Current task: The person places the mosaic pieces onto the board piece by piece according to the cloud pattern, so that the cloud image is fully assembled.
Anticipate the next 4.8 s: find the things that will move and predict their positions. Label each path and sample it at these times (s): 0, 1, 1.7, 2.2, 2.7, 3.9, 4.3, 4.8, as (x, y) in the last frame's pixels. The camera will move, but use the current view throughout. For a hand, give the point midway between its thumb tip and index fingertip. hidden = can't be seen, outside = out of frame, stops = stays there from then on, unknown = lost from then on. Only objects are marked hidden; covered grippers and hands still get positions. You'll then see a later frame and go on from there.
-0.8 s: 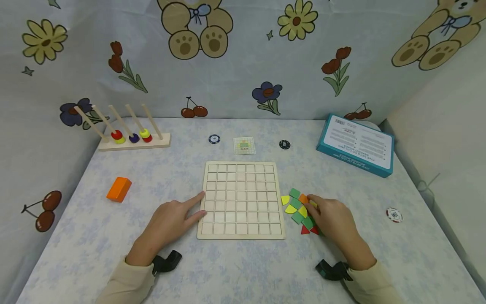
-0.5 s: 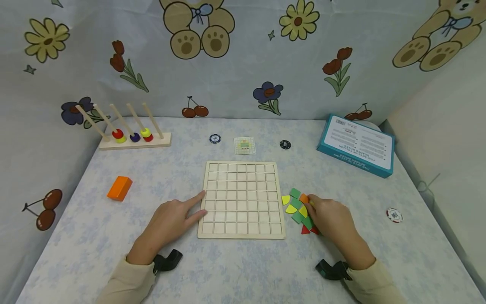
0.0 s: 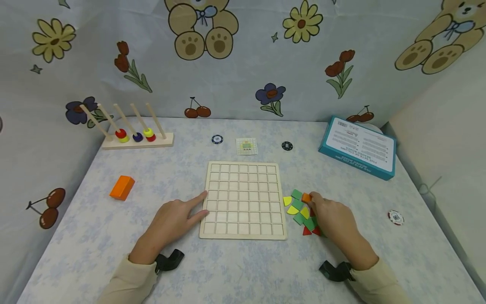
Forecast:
orange square mosaic tile: (307, 198) (253, 180) (243, 177) stops
yellow quarter-circle mosaic tile: hidden (317, 208) (317, 208) (317, 208) (317, 208) (317, 208) (317, 207) (311, 199)
right hand: (314, 203) (259, 182) (252, 181) (250, 180) (251, 177) (321, 205) (320, 211) (316, 199)

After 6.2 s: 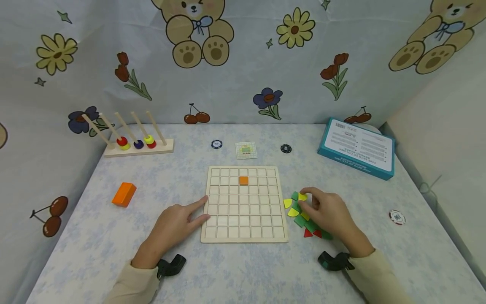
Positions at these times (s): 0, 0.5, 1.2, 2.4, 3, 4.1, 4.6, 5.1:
yellow quarter-circle mosaic tile: (302, 197) (270, 192) (254, 191) (253, 181) stops
right hand: (304, 200) (270, 195) (254, 194) (257, 183) (257, 182) (318, 196) (333, 212) (331, 218)

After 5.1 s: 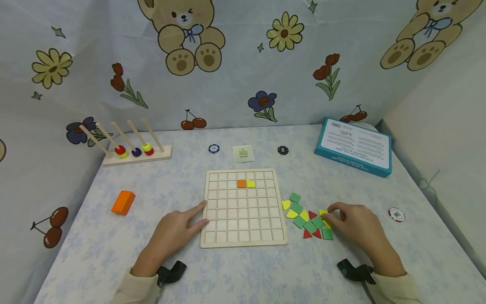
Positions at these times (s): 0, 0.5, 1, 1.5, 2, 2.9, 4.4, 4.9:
yellow quarter-circle mosaic tile: (323, 213) (321, 206) (322, 204) (317, 201) (285, 197) (260, 192) stops
right hand: (329, 218) (326, 209) (325, 206) (320, 205) (287, 200) (262, 194) (334, 215) (331, 222)

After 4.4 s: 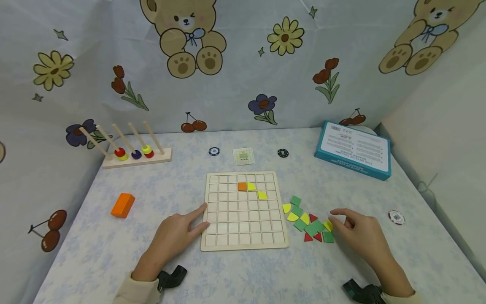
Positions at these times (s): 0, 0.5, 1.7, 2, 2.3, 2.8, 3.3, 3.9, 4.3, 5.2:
yellow quarter-circle mosaic tile: (328, 225) (328, 224) (320, 206) (316, 205) (311, 203) (273, 206) (262, 206) stops
right hand: (334, 218) (332, 225) (325, 208) (320, 207) (314, 205) (276, 209) (266, 208) (266, 208) (280, 203) (290, 211)

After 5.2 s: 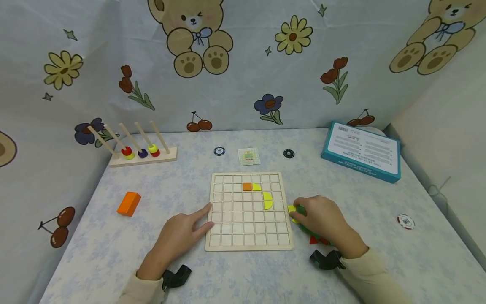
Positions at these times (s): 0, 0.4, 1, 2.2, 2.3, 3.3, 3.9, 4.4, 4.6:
yellow quarter-circle mosaic tile: (292, 209) (294, 204) (293, 201) (236, 187) stops
right hand: (296, 213) (295, 207) (293, 204) (238, 188) (237, 188) (239, 184) (296, 182) (311, 219) (306, 221)

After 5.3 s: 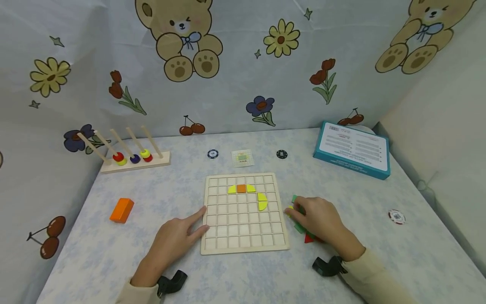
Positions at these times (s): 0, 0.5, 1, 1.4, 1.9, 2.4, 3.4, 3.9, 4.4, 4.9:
yellow quarter-circle mosaic tile: (290, 209) (291, 210) (290, 208) (264, 203) (230, 203) (222, 199) stops
right hand: (296, 216) (293, 213) (293, 210) (269, 206) (235, 205) (226, 200) (235, 190) (293, 202) (314, 221) (307, 222)

